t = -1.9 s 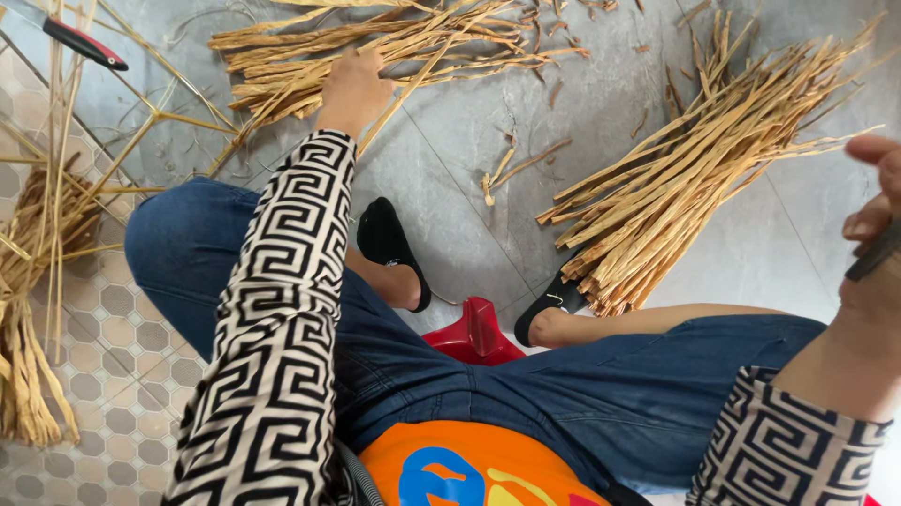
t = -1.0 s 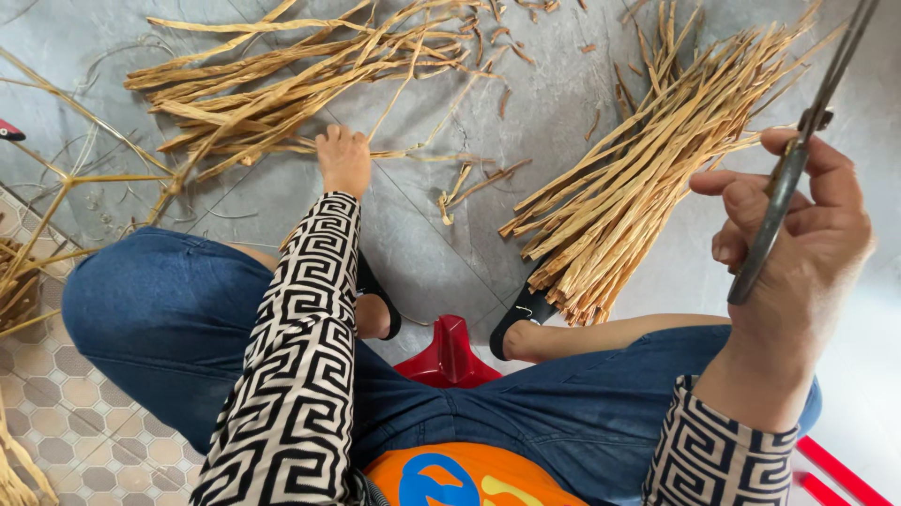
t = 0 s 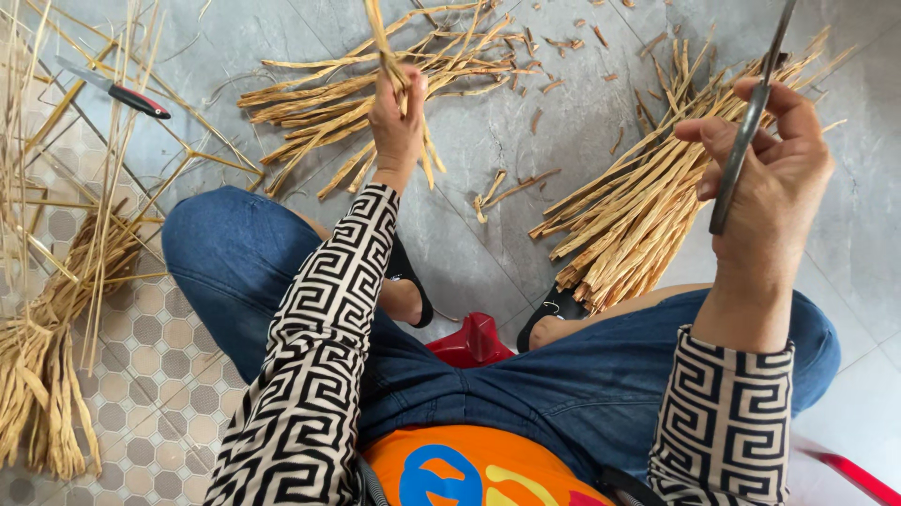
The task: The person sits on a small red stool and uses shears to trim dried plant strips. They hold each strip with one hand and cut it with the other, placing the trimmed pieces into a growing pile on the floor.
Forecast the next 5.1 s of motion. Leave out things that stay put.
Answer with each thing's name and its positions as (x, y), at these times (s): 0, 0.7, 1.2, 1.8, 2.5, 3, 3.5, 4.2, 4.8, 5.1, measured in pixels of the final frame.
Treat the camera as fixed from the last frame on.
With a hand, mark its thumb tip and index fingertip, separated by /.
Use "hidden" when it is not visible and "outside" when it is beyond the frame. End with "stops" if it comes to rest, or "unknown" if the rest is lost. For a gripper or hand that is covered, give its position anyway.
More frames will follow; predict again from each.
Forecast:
metal shears: (760, 96) (744, 91) (683, 105) (683, 93) (688, 92) (678, 97) (692, 93) (693, 90) (835, 79) outside
small bunch of dried plant strips: (394, 77) outside (453, 12) (472, 33) (459, 78) (454, 71) (452, 80) (458, 58) (442, 7) (505, 31)
left hand: (417, 74)/(413, 71) (423, 19)/(425, 26) (416, 47)/(398, 56) (428, 68)/(404, 67) (429, 99)/(422, 79) (423, 90)/(417, 71) (424, 99)/(417, 80) (414, 84)/(419, 73) (412, 48)/(411, 46) (513, 48)/(525, 54)
right hand: (708, 111)/(743, 79) (691, 130)/(728, 85) (649, 139)/(664, 99) (646, 130)/(655, 103) (652, 117)/(665, 95) (641, 121)/(654, 103) (653, 120)/(662, 97) (667, 105)/(660, 95) (789, 81)/(773, 81) outside

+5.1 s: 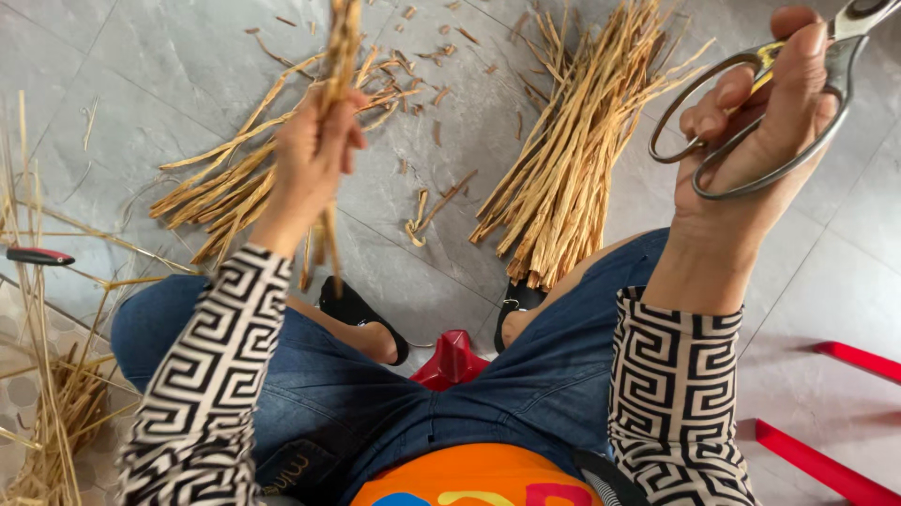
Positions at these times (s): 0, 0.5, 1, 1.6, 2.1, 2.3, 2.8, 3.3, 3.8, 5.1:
metal shears: (802, 63) (806, 80) (720, 158) (639, 98) (664, 78) (677, 77) (625, 90) (500, 130) (447, 156) (426, 196)
small bunch of dried plant strips: (335, 91) (605, 91) hidden hidden hidden hidden hidden hidden hidden hidden
small bunch of dried plant strips: hidden hidden (310, 191) (326, 178) (336, 161) (367, 168) (346, 160) (325, 117) (343, 93) (187, 113)
left hand: (348, 106)/(365, 104) (618, 120)/(590, 83) (368, 166)/(348, 148) (316, 222)/(309, 214) (346, 166)/(351, 176) (385, 180)/(392, 186) (351, 155)/(375, 131) (324, 92)/(316, 50) (384, 99)/(388, 71) (188, 17)/(230, 19)
right hand: (813, 66)/(768, 51) (826, 76)/(780, 72) (761, 119)/(735, 116) (662, 78)/(642, 83) (669, 75)/(646, 77) (681, 72)/(655, 78) (605, 85)/(592, 83) (482, 137)/(467, 130) (416, 195)/(428, 152) (412, 217)/(411, 205)

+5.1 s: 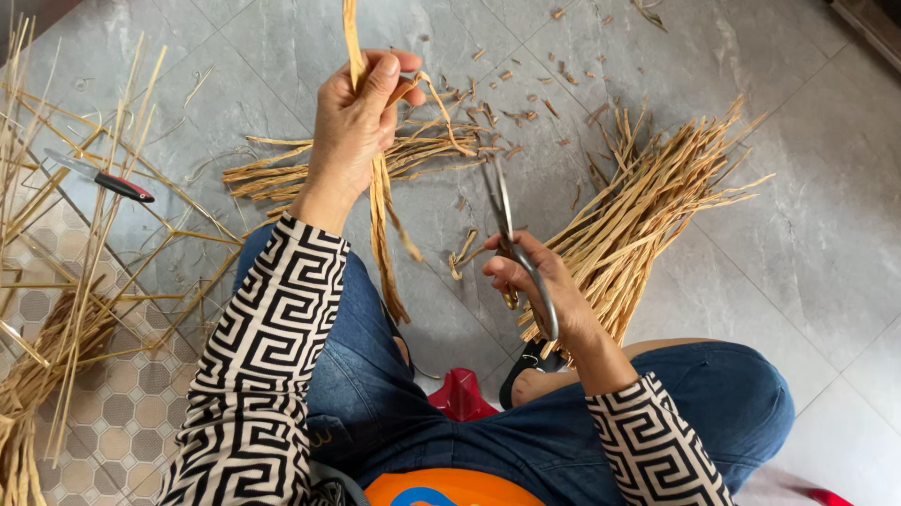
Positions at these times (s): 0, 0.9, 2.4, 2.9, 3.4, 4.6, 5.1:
metal shears: (508, 246) (531, 211) (640, 180) (640, 171) (621, 174) (545, 196) (644, 238)
small bunch of dried plant strips: (369, 134) (387, 131) (402, 142) (414, 152) (388, 135) (529, 167) (624, 220)
left hand: (390, 62)/(414, 69) (407, 102)/(442, 122) (416, 154)/(429, 149) (410, 169)/(428, 169) (398, 147)/(410, 141) (382, 51)/(380, 57) (345, 81)/(344, 69)
right hand: (494, 261)/(489, 249) (515, 216)/(510, 216) (607, 184)/(617, 174) (630, 171)/(615, 167) (597, 182)/(593, 183) (541, 201)/(539, 195) (624, 245)/(648, 249)

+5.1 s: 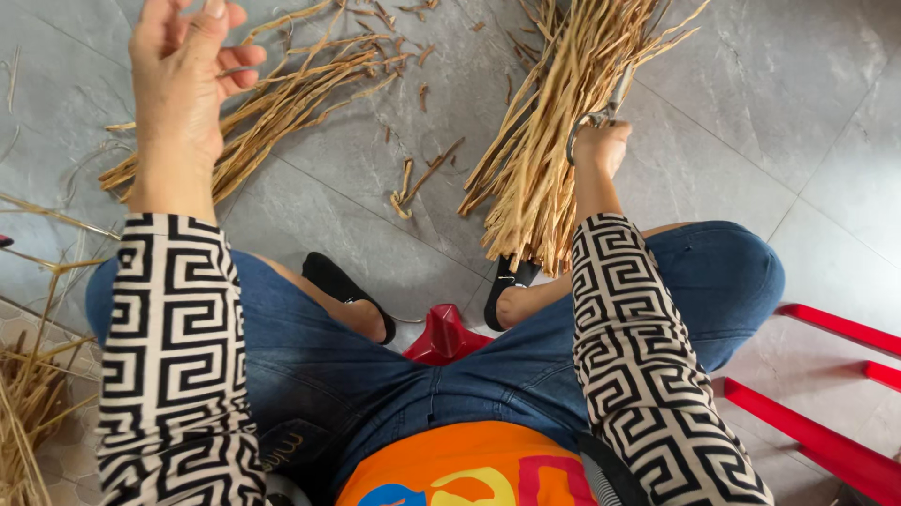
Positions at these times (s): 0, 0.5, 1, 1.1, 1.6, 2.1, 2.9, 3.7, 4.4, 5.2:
metal shears: (608, 112) (646, 25) (581, 23) (575, 24) (540, 31) (554, 17) (502, 80) (421, 198) (459, 113) (488, 99)
small bunch of dried plant strips: hidden hidden hidden hidden (300, 171) (243, 88) (292, 120) (282, 138) (344, 89) (344, 96)
small bunch of dried plant strips: hidden hidden hidden hidden (265, 138) (157, 205) stops
left hand: (218, 3)/outside (231, 105)/(217, 99) (278, 157)/(261, 144) (276, 157)/(259, 133) (286, 167)/(286, 163) (251, 71)/(259, 76) (288, 92)/(292, 76) (223, 17)/(277, 21) (362, 104)/(365, 108) (352, 123)/(366, 132)
right hand: (589, 126)/(614, 124) (602, 53)/(635, 11) (542, 68)/(572, 23) (537, 68)/(563, 22) (510, 74)/(533, 23) (518, 60)/(543, 7) (461, 107)/(482, 56) (409, 223)/(417, 194) (444, 175)/(463, 98) (460, 142)/(471, 99)

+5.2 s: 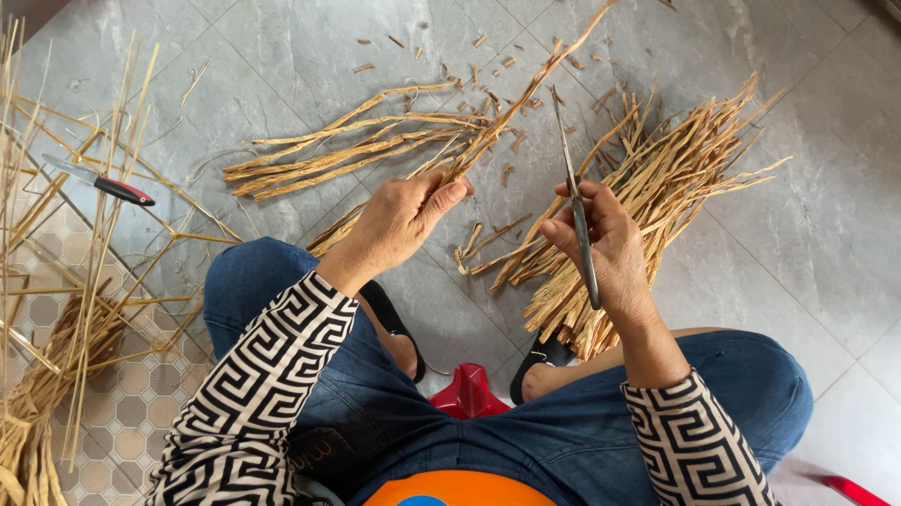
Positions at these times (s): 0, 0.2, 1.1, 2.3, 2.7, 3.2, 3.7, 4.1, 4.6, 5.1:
metal shears: (576, 197) (576, 197) (546, 212) (562, 207) (586, 186) (588, 188) (504, 241) (465, 274) (674, 204) (742, 227)
small bunch of dried plant strips: (458, 166) (462, 176) (422, 157) (420, 154) (441, 167) (451, 195) (382, 185) (423, 191) (643, 206) hidden
left hand: (460, 188)/(464, 197) (462, 195)/(470, 202) (431, 163)/(449, 179) (429, 167)/(445, 183) (444, 189)/(462, 203) (456, 208)/(466, 222) (376, 140)/(407, 163) (377, 101)/(410, 116) (432, 109)/(430, 111) (331, 127)/(321, 123)
right hand: (542, 225)/(560, 192) (542, 224)/(561, 191) (523, 246)/(539, 212) (533, 234)/(545, 209) (552, 216)/(570, 180) (555, 212)/(566, 187) (465, 259)/(486, 196) (436, 277)/(449, 235) (659, 218)/(685, 199) (731, 195)/(734, 172)

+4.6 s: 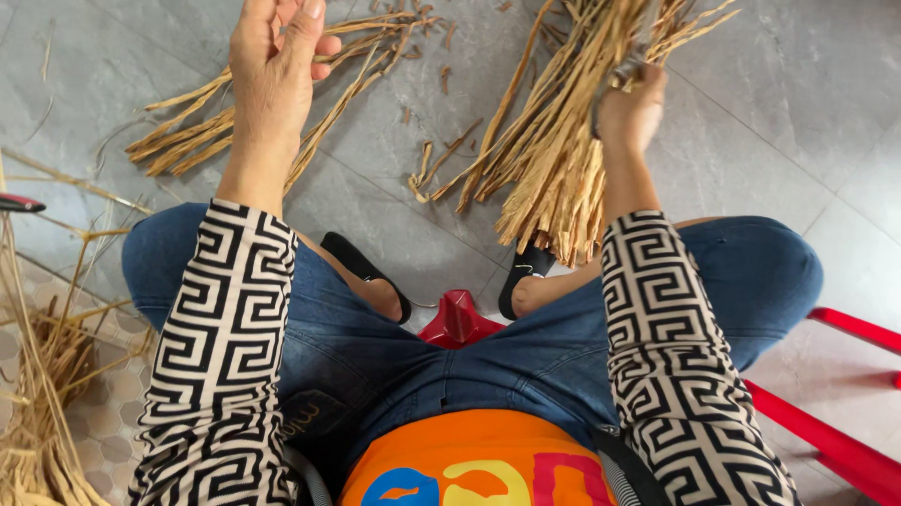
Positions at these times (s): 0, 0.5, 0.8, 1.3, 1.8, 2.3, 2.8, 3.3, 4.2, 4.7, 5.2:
metal shears: (631, 67) (702, 68) (709, 83) (623, 2) (664, 5) (696, 11) outside (584, 36) (601, 24) (605, 16) (576, 37)
small bunch of dried plant strips: (335, 112) (335, 112) (335, 112) (335, 141) (376, 34) (325, 55) outside outside (396, 4) (404, 29) (389, 21)
left hand: (312, 0)/(315, 5) (225, 63)/(214, 61) (302, 148)/(283, 135) (333, 161)/(327, 154) (377, 42)/(378, 37) (352, 48)/(340, 29) outside (403, 20)/(417, 49) (401, 62)/(408, 82) (407, 82)/(401, 99) (390, 76)/(395, 92)
right hand: (617, 88)/(643, 58) (685, 30)/(686, 1) (651, 25)/outside (577, 16)/outside (612, 19)/outside (643, 11)/outside (640, 19)/outside (551, 92)/(567, 24) (555, 61)/(576, 23) (561, 55)/(578, 24) (540, 76)/(562, 45)

